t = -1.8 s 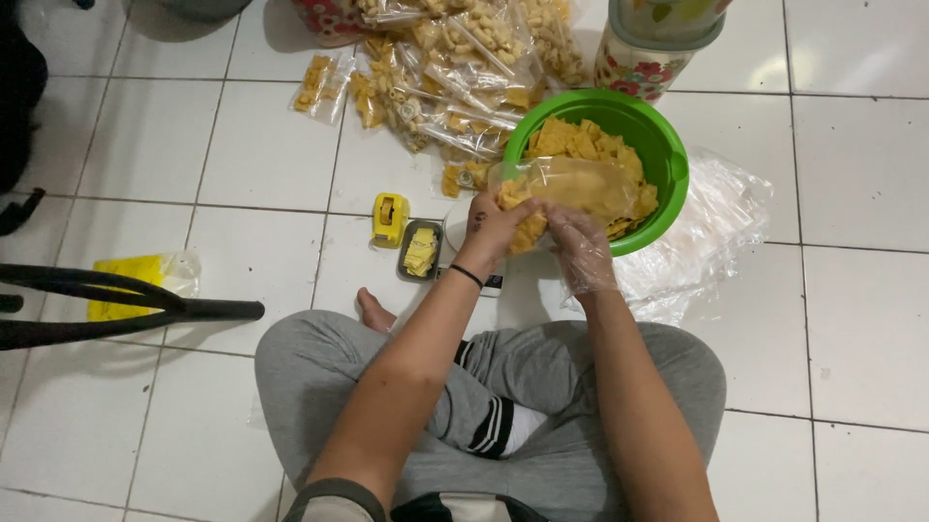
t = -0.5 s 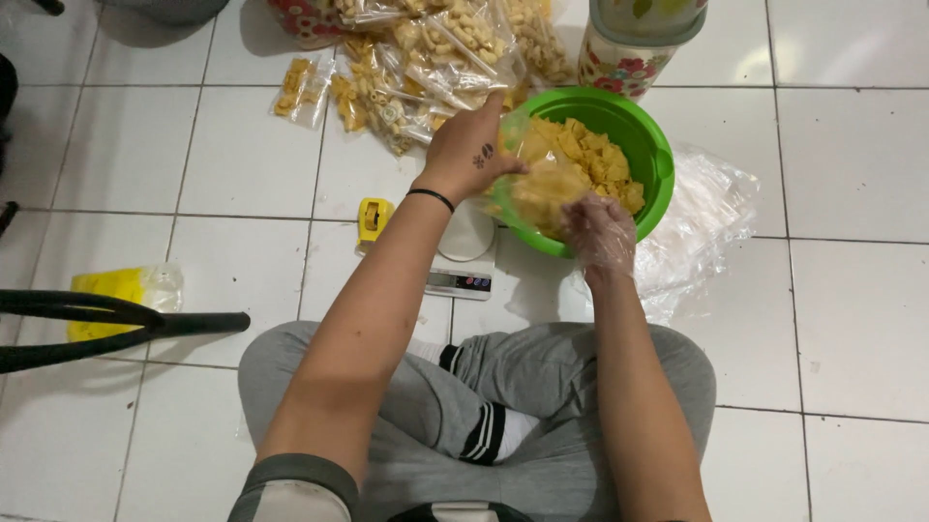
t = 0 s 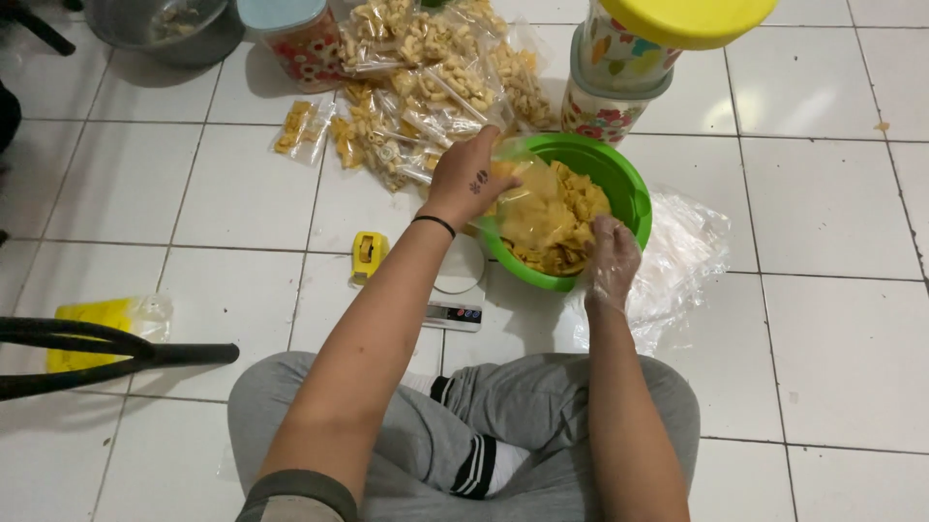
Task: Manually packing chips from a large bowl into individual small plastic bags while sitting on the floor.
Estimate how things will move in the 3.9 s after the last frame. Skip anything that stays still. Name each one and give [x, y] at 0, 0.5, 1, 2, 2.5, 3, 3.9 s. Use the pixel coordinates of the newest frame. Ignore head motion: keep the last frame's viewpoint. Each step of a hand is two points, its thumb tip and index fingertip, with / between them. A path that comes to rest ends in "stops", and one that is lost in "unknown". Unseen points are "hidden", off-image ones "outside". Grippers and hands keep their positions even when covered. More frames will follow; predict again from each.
clear plastic bag with chips: [523, 196] [488, 170] [451, 234] [442, 237] stops
left hand: [518, 184]/[496, 139] [452, 159]/[445, 167] [418, 257]/[434, 269] [402, 239]/[402, 240] [407, 243]/[406, 247] [409, 247]/[408, 250] [419, 261]/[416, 262]
right hand: [601, 217]/[600, 221] [584, 213]/[580, 221] [466, 245]/[467, 240] [481, 326]/[488, 330] [478, 322]/[482, 327] [475, 317]/[477, 332] [558, 245]/[556, 249]

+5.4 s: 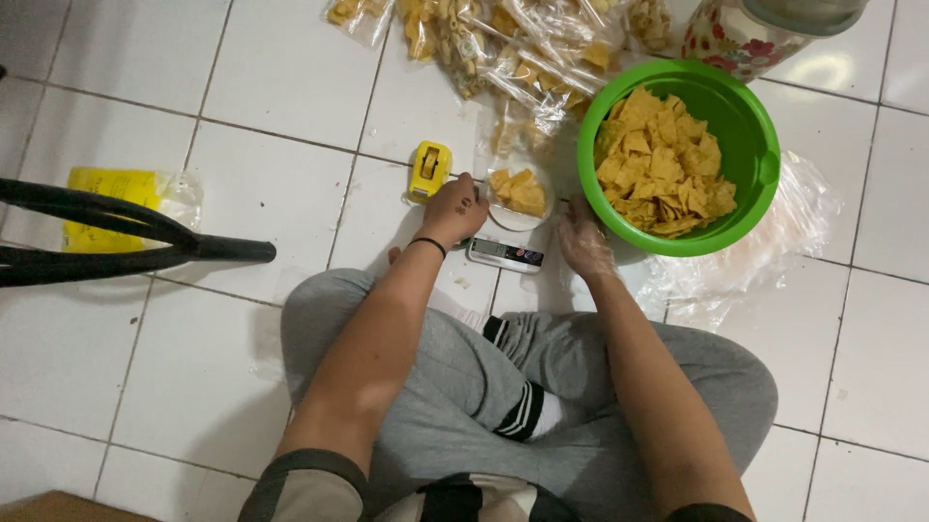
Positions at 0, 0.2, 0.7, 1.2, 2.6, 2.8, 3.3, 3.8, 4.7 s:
clear plastic bag with chips: [518, 171] [518, 171] [514, 171] [528, 148] [533, 167] [538, 165] [540, 170] [551, 185] [562, 191]
left hand: [479, 199]/[469, 195] [485, 195]/[477, 180] [494, 204]/[486, 191] [495, 156]/[488, 178] [497, 153]/[524, 171] [499, 157]/[522, 175] [502, 156]/[521, 176] [508, 160]/[517, 183] [491, 144]/[507, 159]
right hand: [559, 219]/[570, 198] [546, 187]/[565, 177] [529, 177]/[539, 185] [529, 192]/[530, 185] [628, 215]/[643, 211] [628, 208]/[644, 206] [613, 206]/[612, 197] [623, 203]/[626, 194] [610, 206]/[655, 176]

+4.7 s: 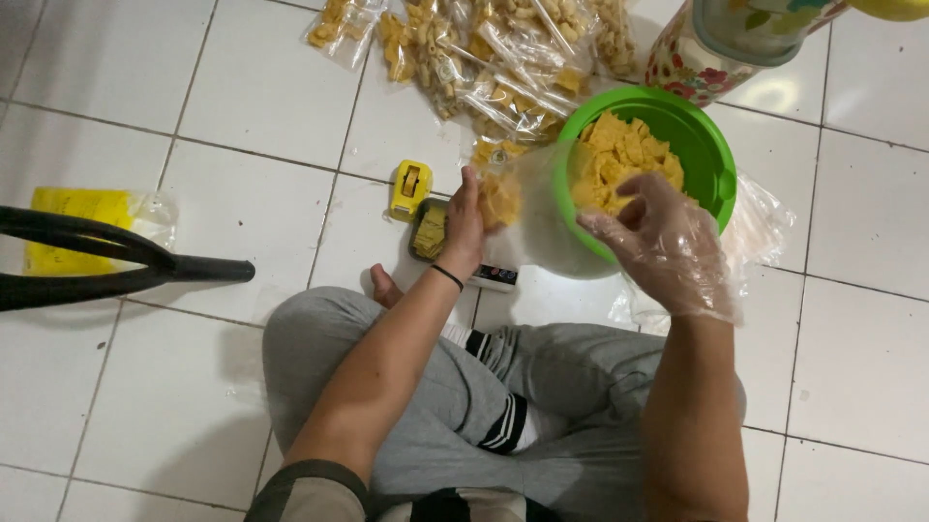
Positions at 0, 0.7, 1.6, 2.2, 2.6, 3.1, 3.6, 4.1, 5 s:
clear plastic bag with chips: [534, 207] [508, 185] [495, 193] [495, 193] [501, 196] [455, 157] [358, 141] [378, 134] [405, 132]
left hand: [465, 162]/[481, 176] [465, 190]/[471, 203] [448, 183]/[447, 185] [484, 245]/[472, 258] [494, 279]/[488, 278] [409, 169]/[446, 184] [303, 144]/[332, 138] [318, 126]/[346, 125] [346, 122]/[376, 133]
right hand: [579, 223]/[620, 194] [559, 153]/[550, 148] [533, 275]/[531, 265] [531, 238]/[547, 221] [519, 203]/[539, 193] [485, 192]/[489, 186] [474, 282]/[475, 228] [478, 256]/[479, 216] [463, 217]/[470, 212]

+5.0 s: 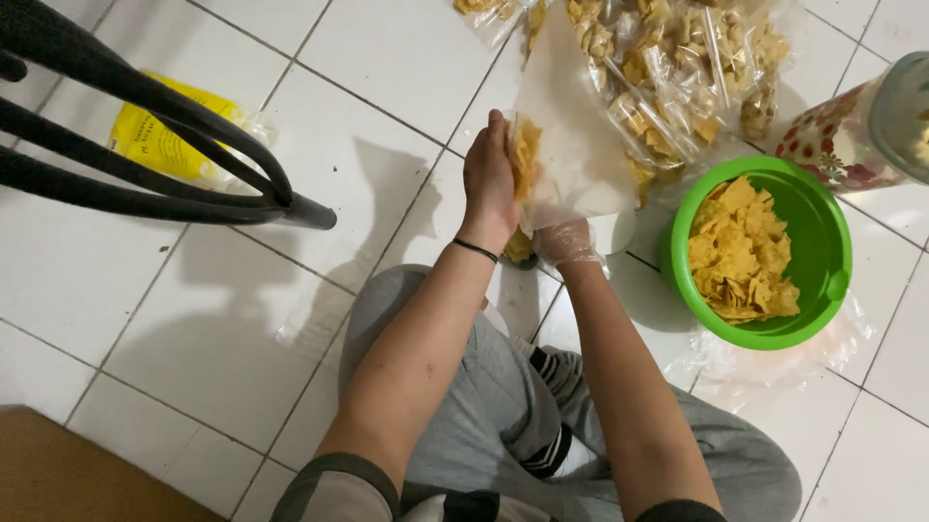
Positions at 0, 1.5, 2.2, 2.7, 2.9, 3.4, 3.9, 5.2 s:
clear plastic bag with chips: [559, 145] [599, 168] [619, 232] [618, 236] [629, 236] [657, 230] [628, 195] [631, 209]
small pale yellow sachet: hidden [667, 196] [635, 245] [562, 250] [566, 246] [591, 260] [574, 259] [650, 259]
left hand: [493, 113]/[514, 131] [524, 124]/[534, 151] [558, 162]/[555, 180] [560, 162]/[558, 188] [573, 177]/[568, 196] [604, 199]/[592, 199] [576, 179]/[569, 181] [604, 238]/[614, 210]
right hand: [538, 230]/[545, 226] [679, 206]/[683, 205] [634, 241]/[670, 225] [635, 238]/[642, 227] [671, 218]/[677, 219] [714, 222]/[722, 210] [785, 205]/[751, 190] [649, 267]/[662, 259]

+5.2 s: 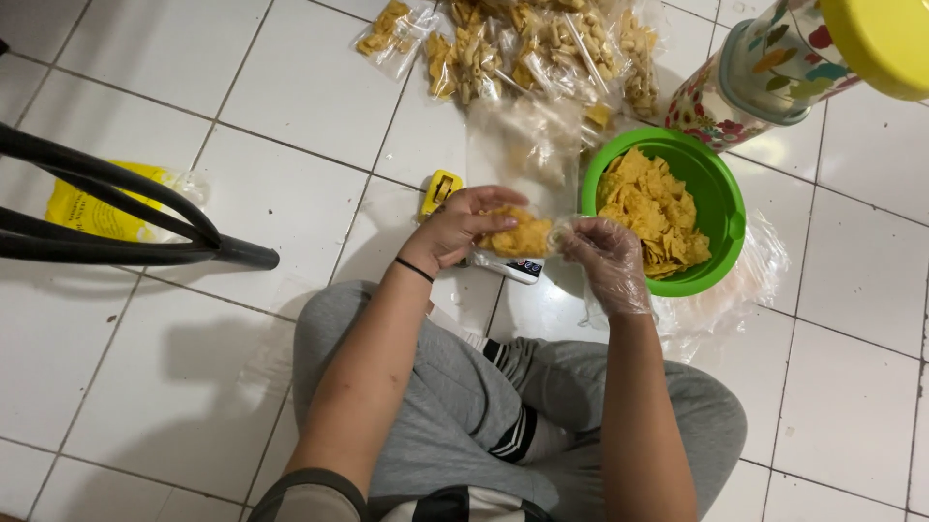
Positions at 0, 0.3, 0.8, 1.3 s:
left hand: [514, 220]/[519, 196] [525, 234]/[522, 203] stops

